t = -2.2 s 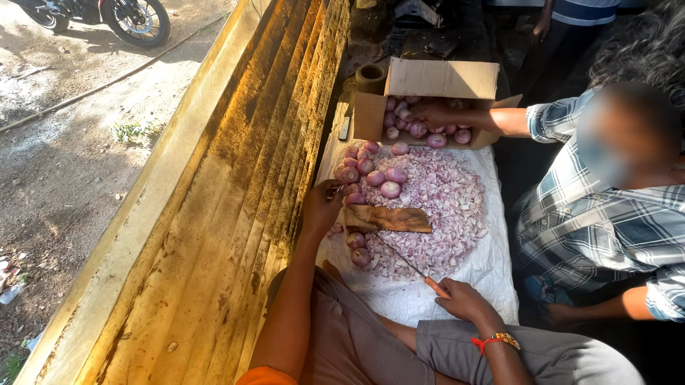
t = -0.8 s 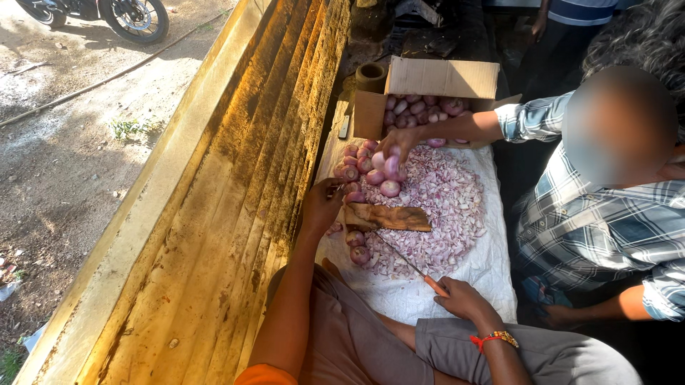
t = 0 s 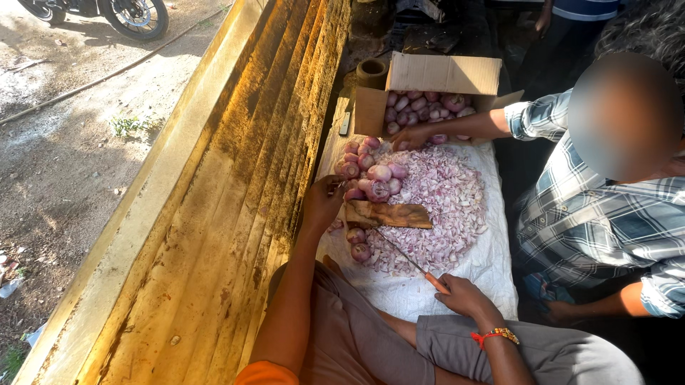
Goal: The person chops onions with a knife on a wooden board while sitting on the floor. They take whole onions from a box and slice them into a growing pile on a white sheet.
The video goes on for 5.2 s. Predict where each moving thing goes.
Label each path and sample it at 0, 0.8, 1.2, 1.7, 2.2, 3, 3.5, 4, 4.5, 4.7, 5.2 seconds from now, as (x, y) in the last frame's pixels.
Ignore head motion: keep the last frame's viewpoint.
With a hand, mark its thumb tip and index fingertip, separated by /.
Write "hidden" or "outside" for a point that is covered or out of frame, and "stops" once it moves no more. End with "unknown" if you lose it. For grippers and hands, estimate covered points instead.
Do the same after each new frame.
left hand: (343, 187)/(342, 179) (345, 184)/(344, 177) (347, 182)/(346, 175) (354, 185)/(353, 174) (350, 172)/(351, 162) (357, 134)/(360, 128) (341, 125)/(344, 121) (341, 116)/(344, 114) (348, 126)/(351, 128) (362, 137)/(363, 131) (346, 228)/(351, 220)
right hand: (436, 296)/(444, 291) (436, 297)/(441, 291) (439, 295)/(444, 288) (431, 301)/(439, 287) (430, 298)/(440, 280) (449, 224)/(447, 224) (451, 185)/(450, 184) (451, 146)/(450, 147) (446, 101)/(440, 98) (434, 88)/(432, 85) (421, 123)/(417, 123)

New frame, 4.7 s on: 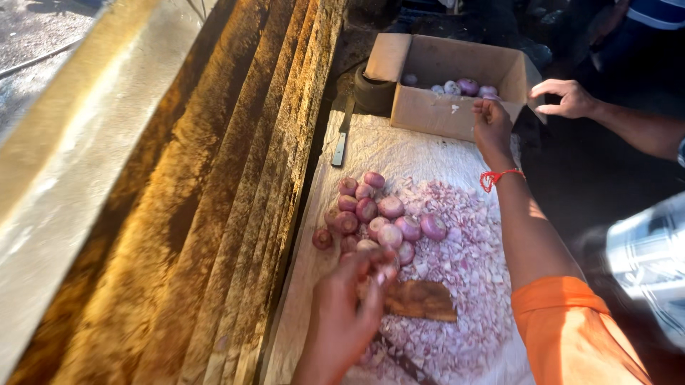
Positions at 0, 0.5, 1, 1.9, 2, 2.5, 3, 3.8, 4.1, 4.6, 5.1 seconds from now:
peeled red onion: (432, 227) (432, 227) (432, 227) (432, 227) (432, 227) (432, 227) (432, 227) (443, 228) (437, 228) (414, 174) (411, 224)
pile of chopped onion: (462, 267) (462, 267) (462, 267) (462, 267) (462, 267) (462, 267) (457, 273) (465, 235) (450, 246) (463, 243) (465, 255)
left hand: (385, 272)/(386, 252) (347, 343)/(353, 318) (361, 343)/(357, 315) (352, 302)/(349, 281) (352, 301)/(349, 280) (381, 313)/(385, 289) (417, 273)/(424, 248) (447, 238)/(448, 219) (444, 238)/(442, 215) (417, 176)/(410, 171) (411, 225)/(412, 220)
right hand: (479, 110)/(476, 105) (449, 148)/(444, 148) (461, 157)/(455, 145) (452, 266)/(455, 245) (459, 280)/(464, 265) (460, 314)/(493, 282) (465, 275)/(511, 255) (443, 173)/(462, 168) (433, 170)/(452, 163) (459, 251)/(466, 231) (432, 285)/(429, 260)

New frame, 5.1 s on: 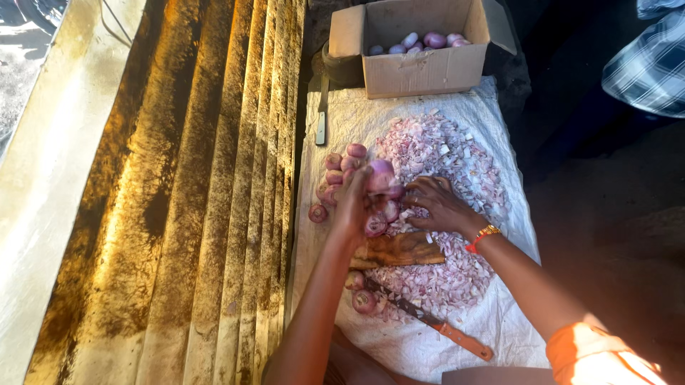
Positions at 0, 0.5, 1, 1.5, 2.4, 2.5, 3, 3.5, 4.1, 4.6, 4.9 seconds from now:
knife with orange handle: (430, 320) (430, 320) (430, 320) (430, 320) (430, 320) (430, 320) (430, 320) (433, 320) (440, 322) (465, 316) (495, 278)
peeled red onion: (378, 174) (400, 209) (379, 181) (366, 173) (364, 173) (363, 173) (369, 172) (413, 223) (417, 248) (418, 254) (418, 254)
left hand: (364, 171)/(371, 168) (407, 219)/(393, 196) (376, 178)/(369, 177) (356, 174)/(363, 172) (352, 170)/(362, 166) (351, 169)/(363, 165) (359, 167)/(367, 163) (419, 231)/(413, 208) (413, 263)/(420, 235) (417, 268)/(421, 242) (417, 267)/(418, 239)
right hand: (409, 224)/(404, 203) (405, 190)/(403, 175) (415, 236)/(412, 214) (402, 246)/(397, 217) (431, 218)/(426, 185) (433, 212)/(432, 177) (437, 218)/(439, 180) (443, 315)/(453, 299) (463, 349)/(472, 331) (516, 347)/(504, 336) (524, 326)/(519, 320)

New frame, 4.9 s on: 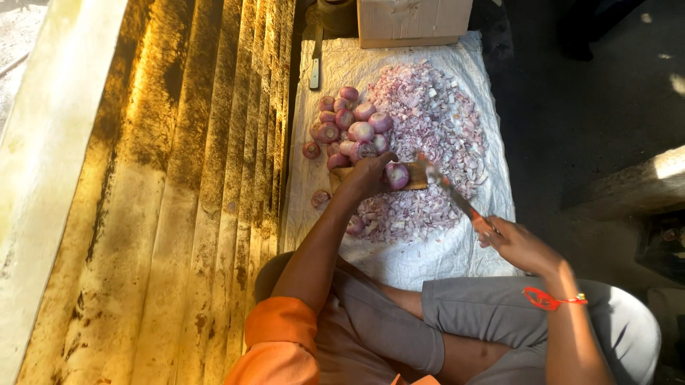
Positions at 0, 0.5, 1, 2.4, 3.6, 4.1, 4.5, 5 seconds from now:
knife with orange handle: (460, 201) (442, 183) (445, 176) (451, 176) (422, 190) (416, 199) (414, 197) (410, 191)
left hand: (394, 186)/(396, 160) (390, 183)/(391, 164) (402, 195)/(406, 164) (395, 188)/(393, 165) (393, 184)/(394, 164) (393, 176)/(391, 165) (391, 170)/(390, 167) (393, 175)/(392, 166)
right hand: (479, 229)/(477, 230) (453, 222)/(460, 215) (453, 216)/(460, 209) (454, 218)/(455, 219) (433, 231)/(439, 217) (427, 233)/(436, 228) (424, 227)/(435, 229) (418, 219)/(426, 223)

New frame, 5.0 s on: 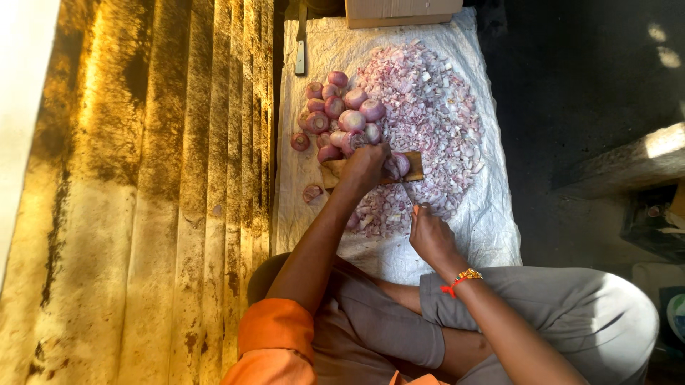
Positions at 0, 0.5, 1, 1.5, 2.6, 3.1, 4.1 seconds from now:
knife with orange handle: (405, 183) (406, 188) (414, 184) (409, 181) (413, 188) stops
left hand: (387, 166)/(385, 157) (398, 176)/(394, 156) (396, 175)/(390, 159) (393, 176)/(391, 159) (389, 162)/(389, 157) stops
right hand: (412, 211)/(420, 216) (415, 214)/(420, 215) (426, 222)/(431, 221) (420, 223)/(427, 219) (422, 213)/(431, 219) (430, 220)/(442, 226) (430, 218)/(440, 225)

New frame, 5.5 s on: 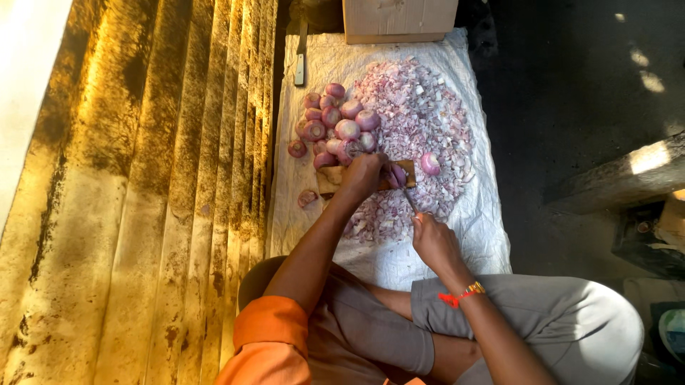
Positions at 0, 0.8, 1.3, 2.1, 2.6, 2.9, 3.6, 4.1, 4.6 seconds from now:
knife with orange handle: (407, 195) (419, 185) (417, 200) (417, 203) (410, 203) (412, 202) (403, 206) (403, 201) (403, 193)
peeled red onion: (396, 175) (396, 174) (396, 175) (399, 175) (398, 176) (394, 174) (384, 178) (383, 178) (384, 170)
left hand: (385, 169)/(384, 170) (391, 180)/(391, 170) (392, 178)/(396, 168) (382, 176)/(384, 173) (380, 177)/(383, 174) (381, 175)/(382, 174) (377, 178)/(375, 176) (380, 182)/(375, 178) (382, 175)/(375, 174)
right hand: (415, 219)/(423, 223) (428, 223)/(434, 224) (423, 228)/(432, 233) (421, 232)/(430, 238) (417, 228)/(427, 235) (418, 233)/(429, 238) (412, 231)/(422, 238) (412, 235)/(421, 242) (412, 224)/(421, 232)

